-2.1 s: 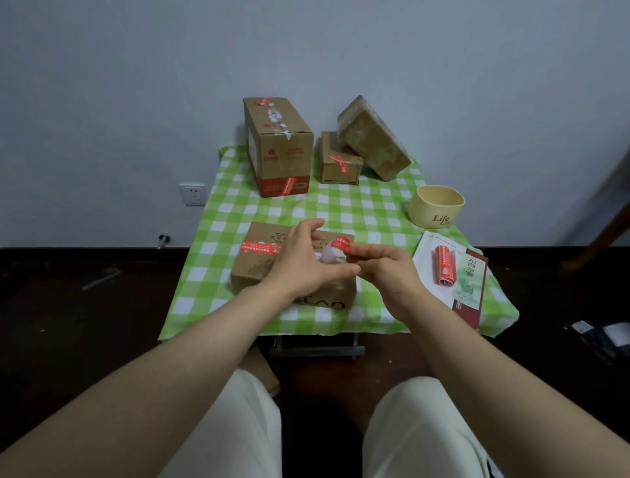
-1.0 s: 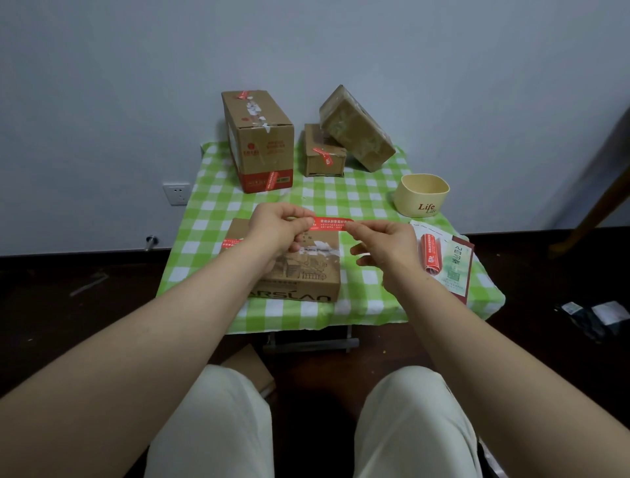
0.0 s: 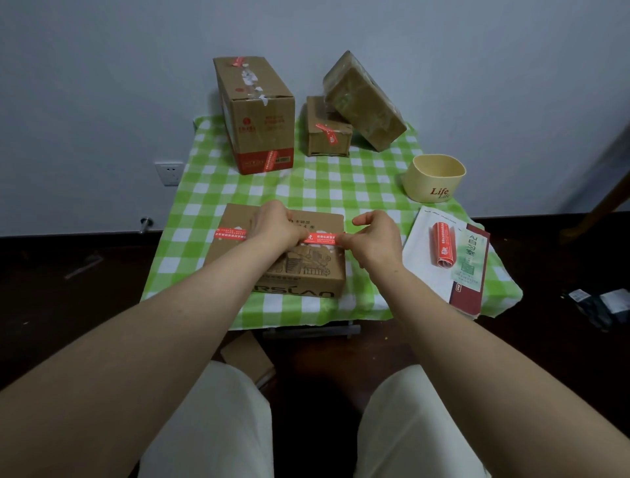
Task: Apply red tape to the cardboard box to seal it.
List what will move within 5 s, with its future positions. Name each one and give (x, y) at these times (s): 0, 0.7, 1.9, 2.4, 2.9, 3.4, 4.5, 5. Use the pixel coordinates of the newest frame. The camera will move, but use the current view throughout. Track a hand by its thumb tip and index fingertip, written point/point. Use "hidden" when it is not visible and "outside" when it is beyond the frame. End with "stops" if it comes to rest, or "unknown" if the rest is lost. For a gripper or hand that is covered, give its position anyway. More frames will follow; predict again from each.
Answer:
left hand: (311, 229)/(296, 227) (314, 234)/(296, 225) (330, 293)/(327, 226) (322, 282)/(315, 223) (312, 281)/(314, 220) (313, 282)/(300, 223) (313, 283)/(311, 225) (315, 290)/(303, 227)
right hand: (334, 233)/(355, 221) (334, 235)/(350, 221) (333, 281)/(324, 230) (324, 294)/(337, 230) (316, 286)/(335, 222) (318, 291)/(339, 231) (310, 294)/(327, 228) (324, 289)/(325, 231)

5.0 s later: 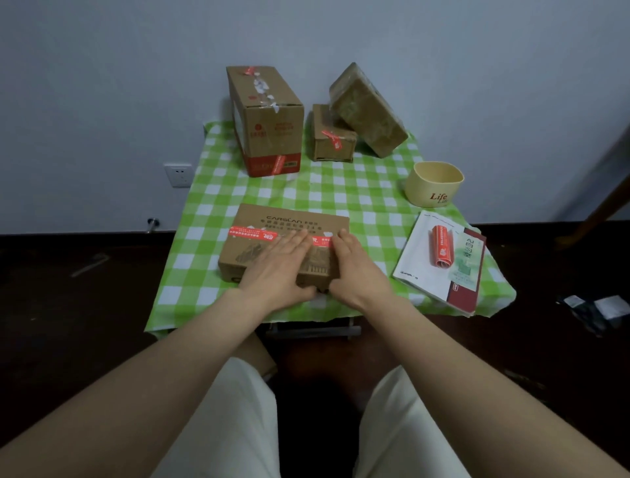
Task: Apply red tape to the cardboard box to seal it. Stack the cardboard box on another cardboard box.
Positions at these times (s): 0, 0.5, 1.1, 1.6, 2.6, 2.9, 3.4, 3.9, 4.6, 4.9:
flat brown printed cardboard box: (285, 246) (284, 248) (302, 225) (383, 133) (343, 137) (340, 165) (318, 157) (263, 131) stops
large cardboard box with red band: (266, 121) (266, 121) (266, 121) (266, 121) (262, 121) (240, 159) (241, 168) (246, 172) (262, 171) (290, 189)
red tape strip: (322, 240) (319, 240) (346, 222) (401, 141) (335, 161) (338, 186) (324, 156) (278, 139) stops
red tape strip: (249, 70) (249, 70) (249, 70) (249, 70) (237, 69) (204, 97) (204, 105) (207, 111) (211, 126) (230, 158)
red tape strip: (279, 165) (279, 165) (279, 165) (279, 165) (278, 171) (266, 212) (266, 221) (268, 227) hidden hidden
left hand: (322, 286)/(311, 226) (255, 243)/(232, 230) (272, 210)/(227, 204) (247, 143)/(215, 144) (272, 109)/(240, 101) (234, 147)/(214, 140) (174, 123)/(176, 142) (173, 102)/(182, 118) (210, 123)/(197, 127) (229, 158)/(220, 169)
right hand: (330, 284)/(332, 231) (335, 257)/(330, 239) (350, 243)/(359, 236) (390, 156)/(394, 164) (334, 172)/(370, 159) (339, 201)/(376, 182) (321, 164)/(330, 170) (294, 129)/(287, 145) (328, 137)/(308, 154) (344, 155)/(344, 166)

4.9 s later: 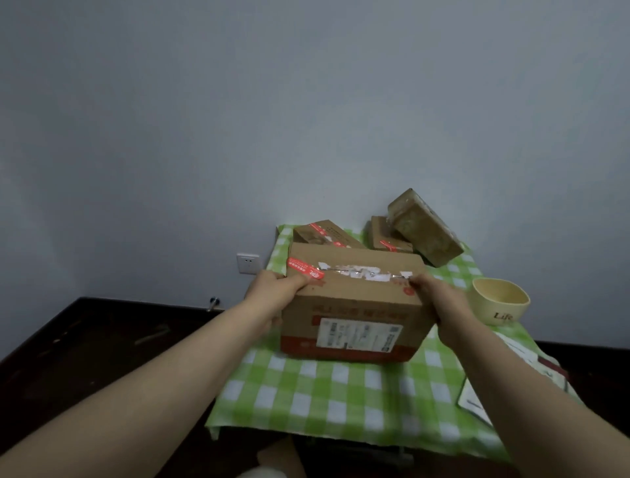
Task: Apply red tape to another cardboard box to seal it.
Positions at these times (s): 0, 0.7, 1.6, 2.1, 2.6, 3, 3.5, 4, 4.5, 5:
large cardboard box with red band: (357, 304) (369, 326) stops
red tape strip: (305, 268) (323, 300) (323, 295) (315, 289) (300, 284) (286, 278) (271, 290) (282, 270) (352, 294) (361, 290)
left hand: (311, 275)/(302, 283) (338, 307)/(327, 289) (324, 290)/(319, 301) (300, 285)/(313, 300) (288, 268)/(297, 283) (267, 274)/(275, 273) (256, 301)/(262, 285) (263, 268)/(269, 266) (346, 301)/(344, 303) (342, 314)/(339, 306)
right hand: (409, 277)/(407, 286) (362, 302)/(350, 297) (344, 303)/(333, 295) (344, 300)/(334, 288) (316, 303)/(312, 289) (290, 324)/(309, 287) (291, 324)/(310, 286) (330, 266)/(325, 287) (344, 279)/(343, 286) (361, 282)/(362, 264)

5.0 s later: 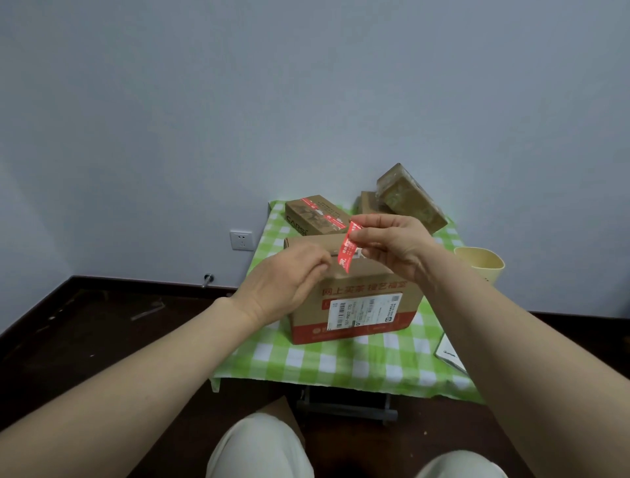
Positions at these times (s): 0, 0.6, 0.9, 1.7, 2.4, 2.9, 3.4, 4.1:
red tape strip: (348, 246) (343, 238) (325, 225) (313, 248) (312, 254) (313, 256) stops
left hand: (331, 265)/(329, 262) (307, 235)/(306, 224) (346, 230)/(333, 229) (300, 248)/(293, 242) (303, 250)/(294, 244) (301, 252)/(294, 244) (319, 270)/(319, 240) (328, 291)/(321, 242)
right hand: (348, 239)/(349, 224) (348, 225)/(353, 223) (331, 223)/(339, 217) (330, 240)/(332, 238) (327, 249)/(331, 251) (326, 253)/(330, 255) (335, 252)/(325, 239) (343, 284)/(332, 248)

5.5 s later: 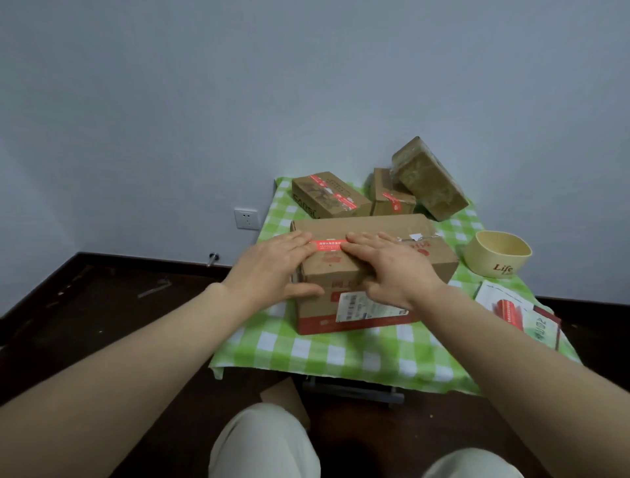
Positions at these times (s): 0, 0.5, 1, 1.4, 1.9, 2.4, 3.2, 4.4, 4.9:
large cardboard box with red band: (371, 274) (371, 274) (371, 274) (371, 274) (366, 274) (342, 276) (334, 265) (324, 268) (324, 268)
red tape strip: (326, 245) (326, 245) (326, 245) (326, 245) (326, 240) (307, 238) hidden hidden hidden
red tape strip: hidden hidden hidden hidden hidden hidden (384, 191) (363, 204) (364, 201)
left hand: (328, 292)/(318, 238) (332, 291)/(321, 224) (337, 283)/(326, 224) (334, 281)/(327, 227) (328, 244)/(317, 234) (305, 239)/(294, 228) (325, 188)/(277, 189) (344, 201)/(342, 185) (352, 201)/(345, 189)
right hand: (362, 279)/(336, 236) (352, 281)/(333, 234) (357, 275)/(342, 232) (338, 281)/(327, 235) (436, 262)/(428, 265) (432, 290)/(403, 274) (357, 245)/(329, 195) (362, 196)/(349, 196) (357, 189)/(354, 192)

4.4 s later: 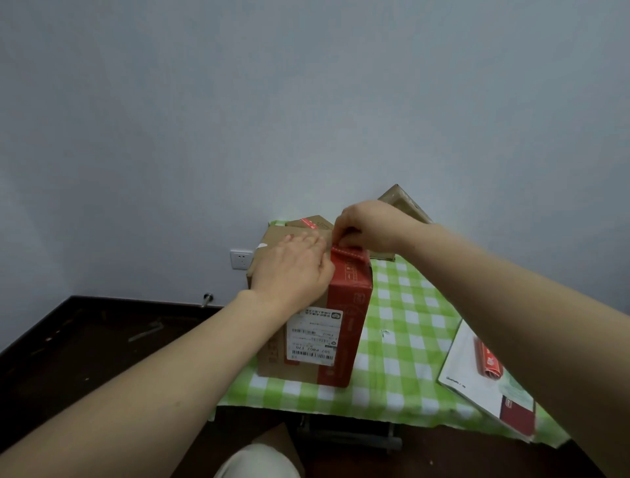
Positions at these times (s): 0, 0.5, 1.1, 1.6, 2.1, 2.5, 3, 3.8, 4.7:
large cardboard box with red band: (311, 306) (311, 306) (311, 306) (311, 306) (311, 306) (311, 306) (311, 306) (309, 304) (337, 304)
red tape strip: (345, 247) (346, 244) (346, 240) (344, 247) (344, 245) (347, 243) (364, 239) (377, 249) (283, 228)
left hand: (327, 246)/(326, 231) (333, 246)/(329, 235) (327, 248)/(327, 238) (331, 246)/(325, 237) (328, 249)/(327, 235) (326, 249)/(327, 235) (328, 250)/(328, 235) (378, 289)/(340, 229) (305, 250)/(306, 250)
right hand: (343, 240)/(333, 240) (339, 234)/(337, 236) (343, 232)/(335, 223) (342, 237)/(334, 241) (343, 237)/(338, 238) (347, 234)/(342, 234) (367, 220)/(359, 224) (386, 242)/(389, 238) (322, 304)/(321, 215)

